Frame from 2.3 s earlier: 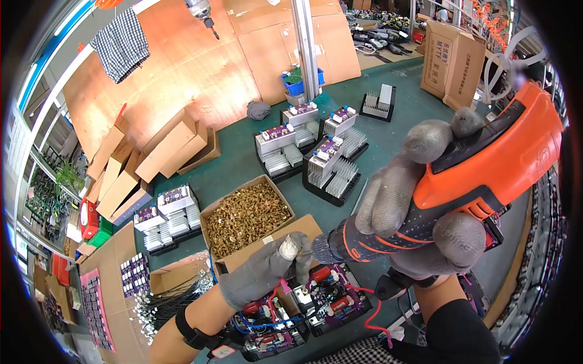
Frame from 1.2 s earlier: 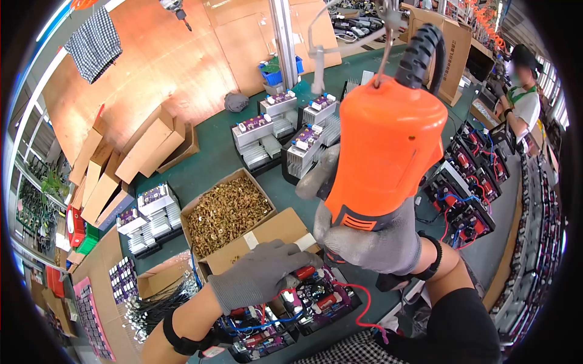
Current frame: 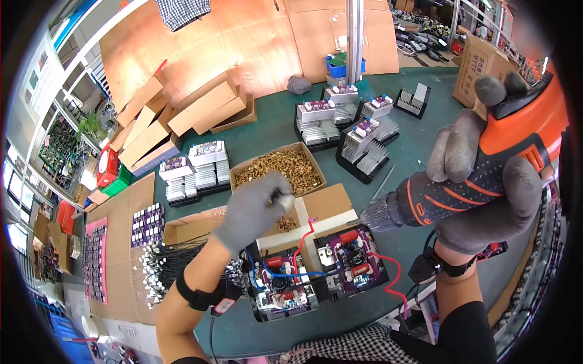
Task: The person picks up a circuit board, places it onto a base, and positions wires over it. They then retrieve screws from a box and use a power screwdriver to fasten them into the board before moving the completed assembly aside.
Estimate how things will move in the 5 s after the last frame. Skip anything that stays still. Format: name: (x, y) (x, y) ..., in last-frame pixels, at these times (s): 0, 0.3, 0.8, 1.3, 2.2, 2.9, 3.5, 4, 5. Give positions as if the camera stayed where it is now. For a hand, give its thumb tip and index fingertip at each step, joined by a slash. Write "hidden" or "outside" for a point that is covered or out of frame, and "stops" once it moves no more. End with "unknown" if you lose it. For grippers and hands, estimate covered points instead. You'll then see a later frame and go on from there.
orange and black power screwdriver: (492, 155) (479, 299) outside outside outside (324, 333) (317, 340) (317, 299) (221, 270)
thin black wire with white plug: hidden hidden hidden hidden hidden (190, 267) (158, 272) (250, 306) hidden
small brass screw: hidden (282, 295) (227, 346) (236, 343) (225, 345) hidden hidden hidden hidden
left hand: (285, 206)/(285, 196) (287, 297)/(282, 278) (266, 320)/(250, 303) (275, 328)/(259, 317) (260, 330)/(243, 318) (211, 263)/(212, 260) (153, 271)/(150, 266) (240, 305)/(244, 304) (262, 317)/(260, 287)
right hand: (518, 168)/(491, 67) (476, 359)/(537, 118) outside/(312, 241) outside/(284, 304) outside/(277, 310) (275, 341)/(301, 282) (271, 351)/(297, 267) (252, 317)/(277, 239) (200, 320)/(178, 279)

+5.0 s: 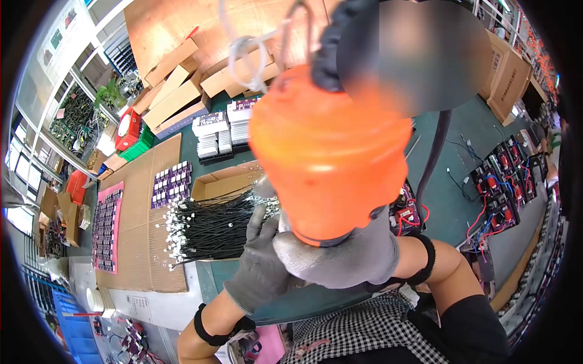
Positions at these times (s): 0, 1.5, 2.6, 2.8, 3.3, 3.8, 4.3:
orange and black power screwdriver: (328, 159) (277, 178) (290, 168) (304, 164) (312, 165) (423, 128) (488, 155)
left hand: (311, 265)/(311, 229) (321, 279)/(318, 236) (314, 267)/(305, 245) (323, 283)/(309, 273) (334, 289)/(326, 285) (316, 285)/(306, 258) (269, 206)/(272, 192)
right hand: (277, 242)/(276, 172) (268, 252)/(261, 180) (268, 243)/(273, 162) (278, 240)/(281, 178) (284, 246)/(278, 178) (330, 196)/(337, 113) (456, 202)/(458, 103)

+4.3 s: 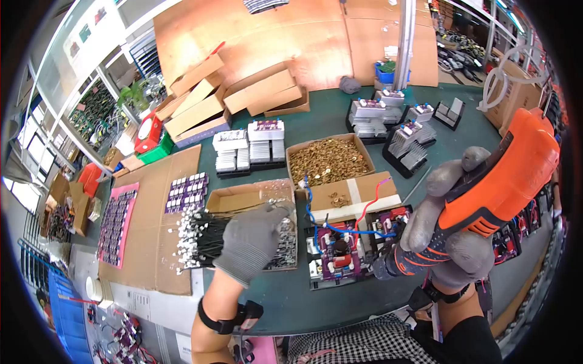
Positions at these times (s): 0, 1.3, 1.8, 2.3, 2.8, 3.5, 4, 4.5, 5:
orange and black power screwdriver: (478, 196) (513, 186) (461, 190) (401, 171) (397, 167) (512, 111) (488, 120) (511, 138) (505, 162)
small brass screw: hidden hidden hidden hidden hidden hidden hidden (389, 214) (402, 231)
left hand: (281, 225)/(285, 213) (361, 250)/(348, 243) (356, 274)/(350, 248) (352, 264)/(350, 240) (348, 264)/(346, 244) (322, 266)/(321, 252) (353, 201)/(355, 192) (387, 220)/(395, 189) (396, 244)/(401, 220)
right hand: (443, 236)/(456, 147) (464, 220)/(474, 127) (393, 241)/(424, 175) (369, 235)/(378, 174) (364, 226)/(381, 170) (523, 109)/(511, 79) (481, 129)/(477, 88) (520, 152)/(503, 88) (513, 175)/(500, 101)

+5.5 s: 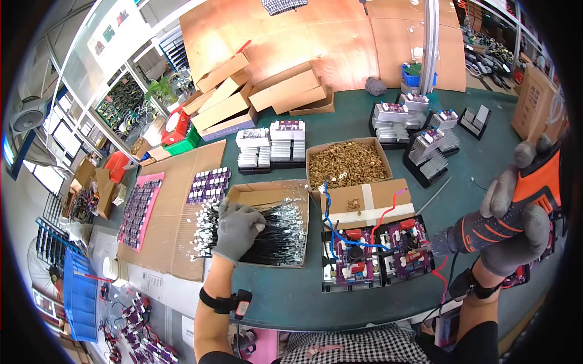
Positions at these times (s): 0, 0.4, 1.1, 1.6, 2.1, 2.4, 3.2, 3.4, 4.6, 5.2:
orange and black power screwdriver: (519, 200) (523, 211) (512, 198) (510, 201) (491, 211) (458, 198) (524, 162) (527, 162) (559, 190) (537, 168)
thin black wire with white plug: (248, 221) (203, 198) (345, 191) (359, 187) (356, 191) (356, 195) hidden hidden hidden (401, 192)
left hand: (261, 224)/(261, 222) (162, 180)/(163, 174) (383, 239)/(383, 235) (385, 241)/(386, 233) (386, 239)/(384, 234) (393, 236)/(404, 188) (356, 210)/(363, 207) (360, 207)/(366, 204) (416, 253)/(405, 237) (409, 277)/(415, 241)
right hand: (530, 214)/(528, 134) (532, 221)/(530, 137) (475, 241)/(493, 161) (453, 244)/(492, 169) (427, 247)/(452, 194) (398, 241)/(417, 183) (506, 180)/(512, 117) (508, 182)/(514, 118) unknown

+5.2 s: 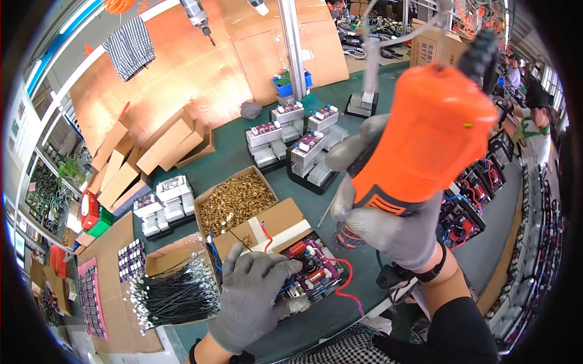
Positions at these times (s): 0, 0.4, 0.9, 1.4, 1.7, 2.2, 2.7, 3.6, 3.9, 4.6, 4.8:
orange and black power screwdriver: (414, 150) (390, 173) (379, 182) (381, 188) (389, 181) (388, 186) (383, 174) (346, 153) (356, 150) (347, 150) (347, 147)
left hand: (309, 303)/(298, 269) (311, 308)/(312, 274) (311, 307)/(310, 275) (316, 298)/(293, 257) (333, 287)/(299, 241) (315, 301)/(282, 253) (317, 300)/(283, 258) (311, 312)/(285, 292) (300, 310)/(289, 282) (305, 307)/(288, 280) (304, 307)/(288, 281)
right hand: (348, 220)/(361, 125) (342, 235)/(340, 158) (324, 248)/(328, 179) (328, 242)/(330, 176) (334, 245)/(329, 180) (331, 242)/(348, 176) (330, 228)/(330, 157) (312, 200)/(317, 133) (323, 197)/(325, 128) (312, 195)/(317, 131) (313, 193)/(317, 129)

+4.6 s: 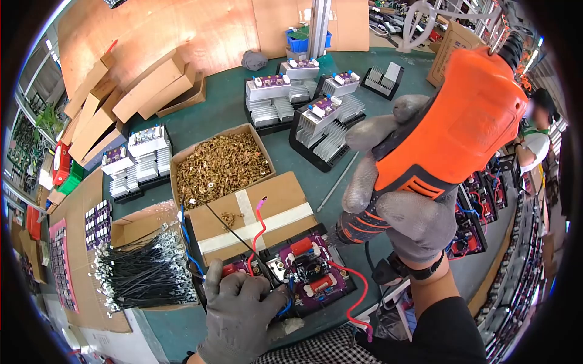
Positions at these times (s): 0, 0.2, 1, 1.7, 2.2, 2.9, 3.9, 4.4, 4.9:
orange and black power screwdriver: (437, 141) (434, 136) (435, 148) (349, 179) (347, 179) (435, 303) (395, 347) (407, 289) (388, 280)
left hand: (306, 325)/(287, 288) (305, 325)/(286, 288) (304, 326)/(283, 293) (292, 324)/(283, 294) (291, 322)/(284, 292) (297, 324)/(277, 289) (293, 322)/(279, 289) (294, 322)/(279, 290) outside/(194, 335)
right hand: (368, 198)/(386, 95) (367, 193)/(383, 93) (346, 219)/(373, 87) (265, 262)/(273, 135) (266, 255)/(262, 147) (317, 345)/(358, 236) (282, 363)/(310, 229) (293, 331)/(316, 227) (275, 343)/(275, 278)

